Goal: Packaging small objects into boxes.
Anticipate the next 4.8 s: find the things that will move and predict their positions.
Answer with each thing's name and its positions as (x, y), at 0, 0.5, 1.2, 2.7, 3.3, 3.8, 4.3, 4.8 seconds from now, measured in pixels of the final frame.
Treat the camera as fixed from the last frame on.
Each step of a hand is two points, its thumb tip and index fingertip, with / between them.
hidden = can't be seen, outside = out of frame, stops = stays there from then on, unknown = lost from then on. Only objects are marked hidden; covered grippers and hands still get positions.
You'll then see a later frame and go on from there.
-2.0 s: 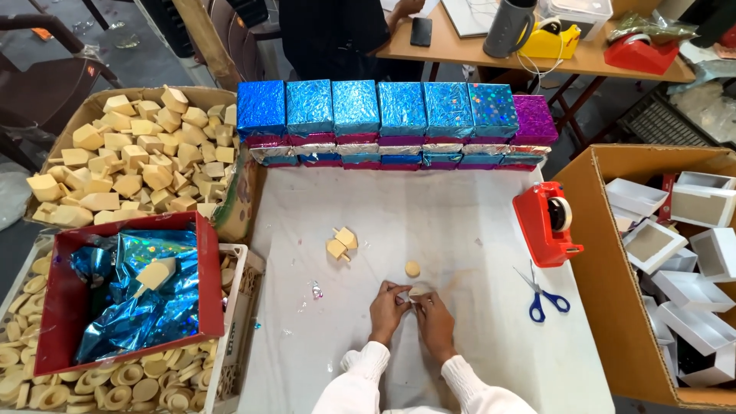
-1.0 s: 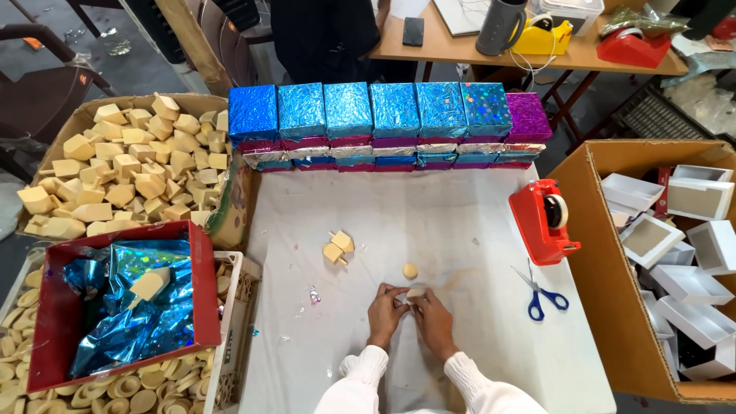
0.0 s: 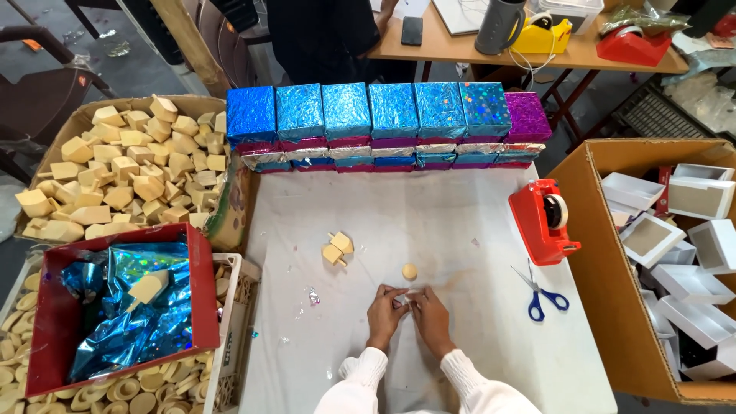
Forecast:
white cloth rag: (401, 300) (403, 300) (403, 300) (401, 299) (399, 299) (403, 300) (403, 301) (422, 318)

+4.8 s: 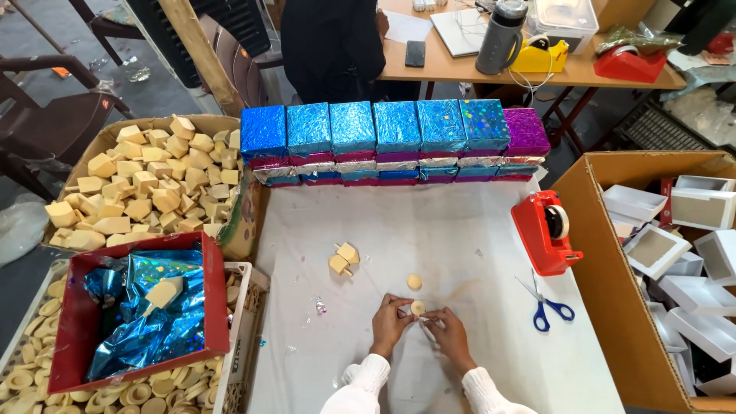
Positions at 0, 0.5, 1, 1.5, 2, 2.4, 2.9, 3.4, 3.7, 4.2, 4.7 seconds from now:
round wooden lid: (417, 308) (384, 286) (402, 284) stops
white cloth rag: (427, 329) (430, 328) (429, 325) (429, 325) (407, 366) (437, 379) (526, 332) (681, 341) hidden hidden hidden
left hand: (418, 319)/(412, 300) (387, 294)/(376, 285) (394, 294)/(398, 279) (398, 329)/(394, 311) (397, 362)/(390, 348) (432, 367)/(432, 352) (434, 357)/(436, 343) (457, 334)/(460, 332) (457, 334)/(460, 334) (449, 349)/(452, 350) (455, 346)/(458, 349)
right hand: (426, 321)/(423, 313) (429, 321)/(427, 313) (428, 319)/(426, 312) (428, 318)/(427, 312) (402, 345)/(399, 343) (441, 352)/(428, 349) (531, 315)/(522, 322) (691, 314)/(681, 328) (645, 321)/(648, 331) (613, 297)/(615, 265) (618, 297)/(611, 279)

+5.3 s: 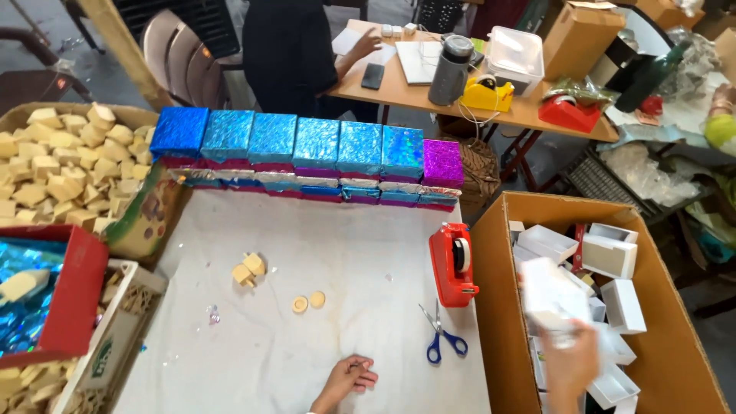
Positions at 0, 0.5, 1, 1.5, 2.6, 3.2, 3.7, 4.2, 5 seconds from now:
white cloth rag: hidden hidden (302, 365) (322, 385) (346, 351) (342, 341) stops
small silver-lined box: (554, 297) (358, 371) (344, 359) (344, 359) (334, 355) (341, 339) stops
left hand: (367, 361)/(372, 364) (276, 372)/(283, 367) (275, 393)/(271, 373) (314, 381)/(312, 362) (343, 395)/(316, 340) (338, 375)/(318, 326) stops
right hand: (537, 328)/(567, 328) (364, 408)/(360, 394) (294, 381)/(316, 346) (327, 382)/(326, 362) (352, 350)/(355, 338) (349, 349)/(349, 336) (356, 351)/(352, 341) (352, 344)/(350, 337) (342, 350)/(337, 342)

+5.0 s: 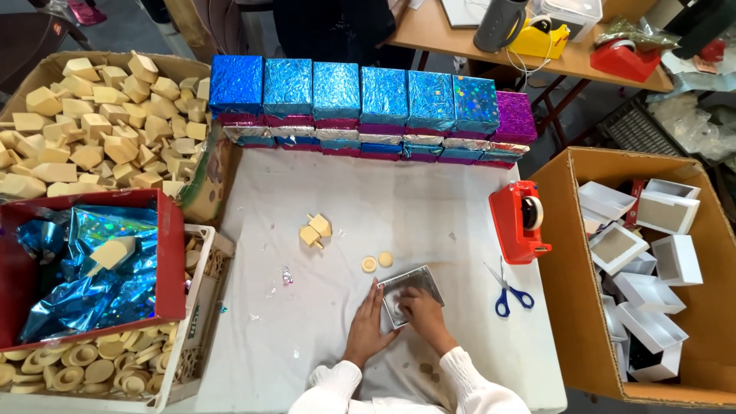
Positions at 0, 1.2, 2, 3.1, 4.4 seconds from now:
right hand: (403, 306)/(397, 298) (413, 293)/(406, 282) (408, 310)/(399, 299) (414, 295)/(407, 284) (420, 303)/(413, 302)

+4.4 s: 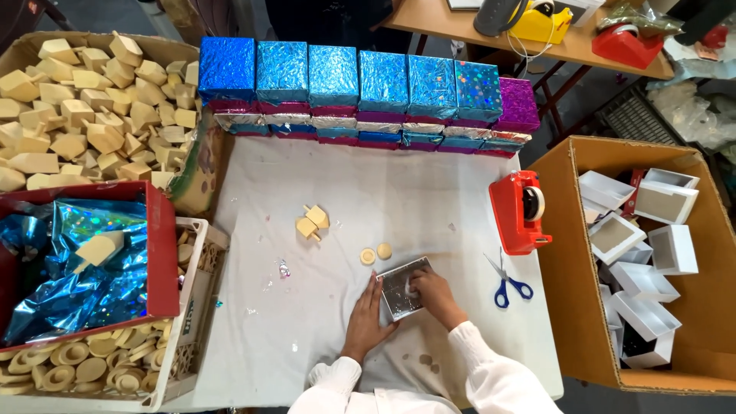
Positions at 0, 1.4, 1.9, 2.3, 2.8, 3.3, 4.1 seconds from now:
white cloth rag: (409, 287) (393, 294) (396, 295) (394, 296) hidden hidden hidden
small silver-lined box: (406, 287) (409, 286) (408, 282) (408, 283) (424, 287) (412, 285) (410, 286)
left hand: (399, 322)/(377, 276) (401, 324)/(380, 276) (488, 408)/(499, 392) unknown
right hand: (418, 294)/(411, 293) (397, 305)/(391, 296) (397, 300)/(392, 291) (394, 302)/(391, 295) (408, 293)/(413, 283) (400, 293)/(392, 280) (410, 285)/(405, 273)

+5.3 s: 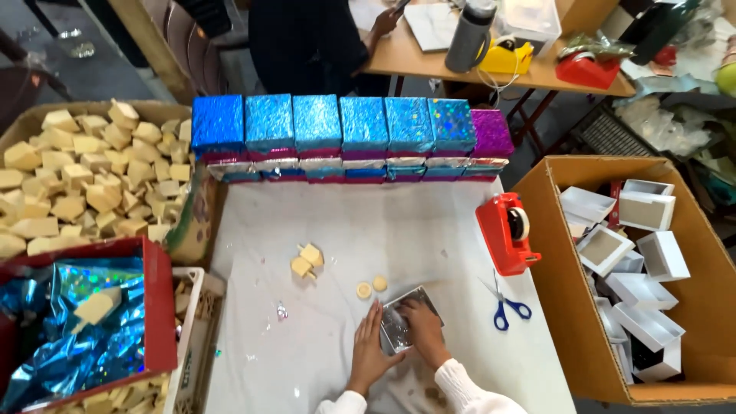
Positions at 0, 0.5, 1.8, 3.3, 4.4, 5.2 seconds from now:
left hand: (405, 353)/(378, 303) (405, 353)/(376, 304) (403, 355)/(377, 304) (405, 356)/(376, 307) outside unknown
right hand: (404, 321)/(395, 311) (409, 319)/(400, 309) (406, 332)/(394, 320) (416, 330)/(412, 323) (415, 316)/(406, 307) (401, 328)/(389, 317)

